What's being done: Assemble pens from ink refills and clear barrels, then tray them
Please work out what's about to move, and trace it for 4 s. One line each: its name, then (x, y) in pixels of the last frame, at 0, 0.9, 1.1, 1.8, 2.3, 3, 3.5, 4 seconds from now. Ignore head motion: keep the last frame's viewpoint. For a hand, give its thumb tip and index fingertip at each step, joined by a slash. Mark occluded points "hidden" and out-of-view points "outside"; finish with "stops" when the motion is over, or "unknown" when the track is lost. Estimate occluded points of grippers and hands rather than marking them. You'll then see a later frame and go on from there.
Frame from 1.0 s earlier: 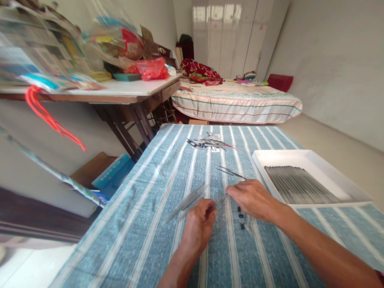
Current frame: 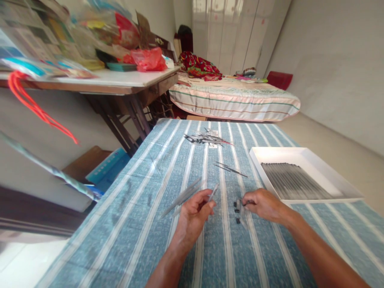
clear pen barrel: (211, 198) (217, 205) (218, 206) (221, 210) stops
small black end plug: (244, 204) (235, 193) (234, 195) (234, 202) (233, 203) (232, 205) stops
left hand: (215, 203)/(214, 194) (219, 211)/(224, 206) (220, 212)/(225, 209) (221, 217)/(227, 215) (219, 218)/(226, 219) stops
right hand: (249, 207)/(248, 210) (235, 196)/(236, 195) (236, 198)/(235, 197) (234, 203)/(232, 204) (233, 206)/(232, 207) (231, 201)/(238, 212) (230, 203)/(234, 208) (229, 202)/(237, 212)

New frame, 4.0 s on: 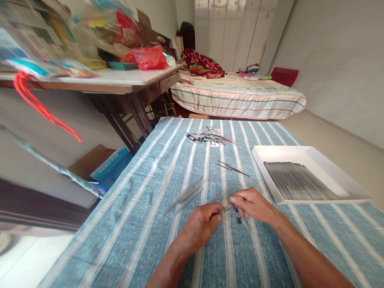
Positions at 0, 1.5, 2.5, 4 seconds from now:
clear pen barrel: (223, 210) (215, 205) (202, 195) (200, 198)
small black end plug: (232, 206) (223, 194) (201, 179) (177, 188)
clear pen cap: hidden (245, 205) (241, 202) (222, 207)
left hand: (219, 218)/(226, 220) (215, 210)/(215, 212) (208, 196)/(203, 201) (200, 193)/(197, 193)
right hand: (230, 201)/(238, 212) (236, 188)/(240, 195) (248, 205)/(239, 207) (226, 211)/(228, 211)

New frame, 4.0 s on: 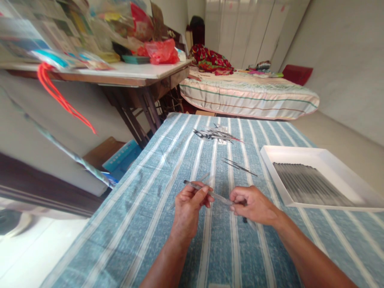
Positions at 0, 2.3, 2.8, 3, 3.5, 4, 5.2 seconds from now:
clear pen barrel: (208, 193) (320, 179) (323, 181) (324, 181) hidden hidden hidden
small black end plug: (185, 182) (315, 163) (317, 163) (318, 163) hidden hidden hidden
clear pen cap: (230, 203) (331, 192) (334, 194) (335, 194) hidden hidden hidden
right hand: (233, 208)/(235, 207) (322, 179)/(319, 180) (324, 179)/(323, 185) (324, 178)/(324, 185) (316, 177)/(319, 189) (254, 196)/(255, 200) (249, 185)/(252, 192)

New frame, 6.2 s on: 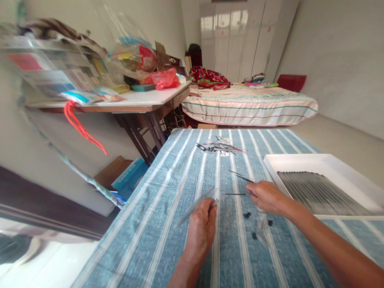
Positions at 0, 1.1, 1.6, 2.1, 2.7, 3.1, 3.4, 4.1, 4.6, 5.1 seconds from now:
clear pen barrel: (212, 205) (224, 216) (224, 215) (225, 217) (231, 219) (230, 219) (230, 220) (232, 219) (233, 220) (234, 222)
thin black ink refill: (237, 194) (238, 206) (228, 209) hidden hidden hidden hidden hidden hidden hidden
small black end plug: (248, 214) (248, 214) (248, 214) (247, 212) (239, 212) (238, 213) (238, 215) (236, 216) (236, 217) (236, 220)
left hand: (215, 207)/(217, 203) (225, 218)/(230, 224) (227, 215)/(230, 215) (230, 218)/(233, 218) (233, 221)/(237, 225) (233, 223)/(237, 226) (234, 224)/(236, 227) (233, 225)/(236, 229) stops
right hand: (254, 195)/(253, 197) (256, 198)/(253, 200) (252, 209)/(250, 213) (247, 212)/(248, 216) (241, 215)/(240, 214) (240, 216)/(239, 217) (240, 217)/(240, 218) (238, 221)/(237, 222) (238, 220)/(238, 225) (238, 224)/(240, 225)

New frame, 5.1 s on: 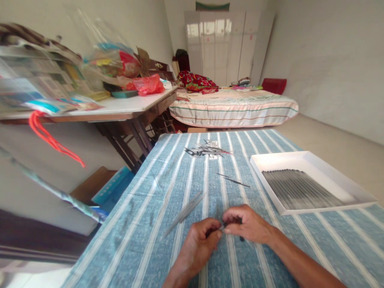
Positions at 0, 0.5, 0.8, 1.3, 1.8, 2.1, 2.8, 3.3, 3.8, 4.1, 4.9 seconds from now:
clear pen barrel: (218, 230) (218, 231) (218, 228) (217, 230) (219, 228) (218, 229) (217, 226) (205, 227) (199, 214) (203, 215) (209, 216)
small black end plug: (224, 226) (223, 228) (222, 225) (222, 226) (223, 225) (223, 225) (223, 217) (198, 200) (177, 204) (179, 206) (184, 207)
clear pen cap: hidden hidden hidden hidden hidden hidden (249, 220) (248, 207) (236, 213) (229, 222) (230, 223)
left hand: (221, 234)/(223, 237) (221, 236)/(224, 240) (221, 236)/(224, 239) (221, 236)/(224, 240) (221, 234)/(223, 237) (223, 233)/(226, 240) (221, 228)/(218, 235) (208, 210)/(204, 215) (197, 207)/(194, 208) (198, 208)/(195, 210) (203, 211)/(201, 212)
right hand: (225, 230)/(228, 231) (224, 226)/(233, 236) (224, 226)/(233, 236) (223, 230)/(230, 235) (223, 226)/(237, 237) (224, 225)/(238, 238) (236, 203)/(242, 212) (251, 218)/(250, 217) (237, 215)/(238, 220) (231, 223)/(232, 229) (227, 228)/(229, 229)

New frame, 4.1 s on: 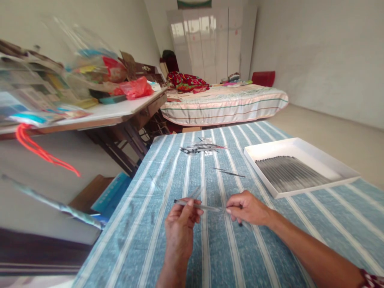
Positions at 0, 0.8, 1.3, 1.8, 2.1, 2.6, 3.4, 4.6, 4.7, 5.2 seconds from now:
clear pen barrel: (199, 206) (206, 207) (207, 208) (215, 209) (226, 187) (297, 153) (306, 167) hidden hidden hidden
small black end plug: (175, 201) (181, 202) (182, 204) (193, 203) (206, 181) (281, 141) (292, 155) hidden hidden hidden
clear pen cap: (226, 210) (226, 211) (223, 212) (227, 212) (242, 192) (313, 163) (318, 178) hidden hidden hidden
left hand: (194, 201)/(192, 203) (199, 203)/(198, 204) (201, 204)/(199, 205) (210, 204)/(208, 204) (207, 203)/(206, 200) (181, 196)/(179, 197) (180, 197)/(177, 197) (166, 201)/(165, 203) (166, 201)/(166, 203) (173, 201)/(172, 202)
right hand: (227, 212)/(229, 217) (224, 216)/(226, 217) (223, 216)/(227, 221) (224, 214)/(230, 220) (235, 194)/(237, 198) (304, 159)/(304, 164) (309, 167)/(310, 173) (253, 188)/(254, 194) (242, 191)/(246, 199) (240, 195)/(242, 202)

